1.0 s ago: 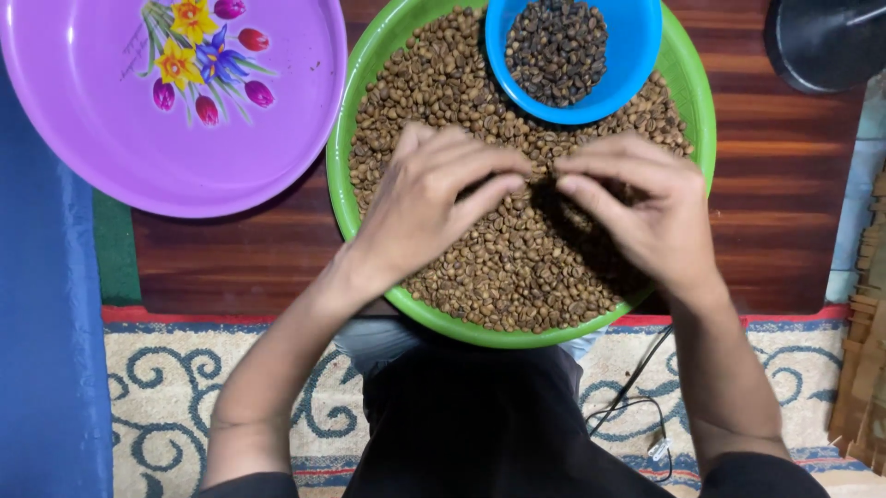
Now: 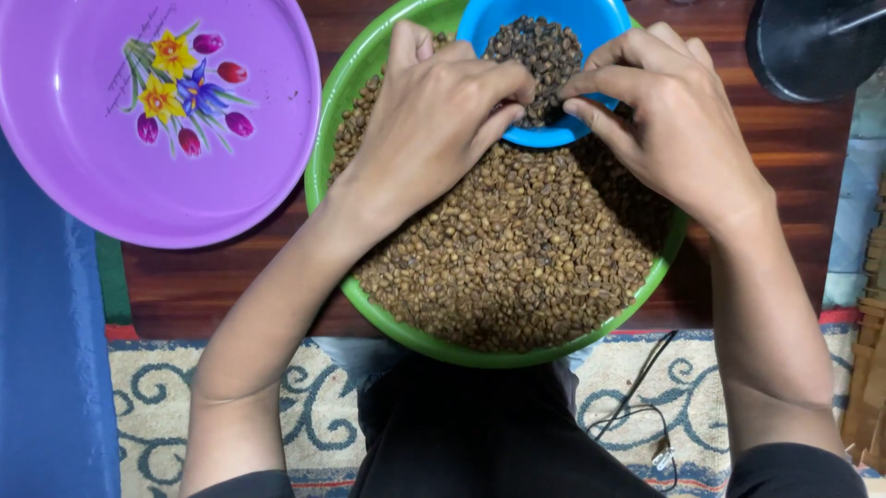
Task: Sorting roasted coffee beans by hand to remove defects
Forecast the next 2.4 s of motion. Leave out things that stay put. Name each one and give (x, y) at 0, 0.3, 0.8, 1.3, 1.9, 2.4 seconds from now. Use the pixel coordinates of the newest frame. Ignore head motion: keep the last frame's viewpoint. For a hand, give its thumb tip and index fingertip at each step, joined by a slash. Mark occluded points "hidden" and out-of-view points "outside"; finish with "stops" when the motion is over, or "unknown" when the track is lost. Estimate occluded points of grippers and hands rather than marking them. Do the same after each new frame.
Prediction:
left hand: (526, 113)/(516, 106) (489, 269)/(486, 244) (483, 296)/(472, 286) (471, 292)/(470, 284) (491, 312)/(481, 312) (475, 310)/(479, 311)
right hand: (566, 109)/(564, 97) (535, 254)/(531, 229) (553, 288)/(547, 256) (554, 270)/(554, 240) (542, 262)/(542, 237) (550, 283)/(558, 260)

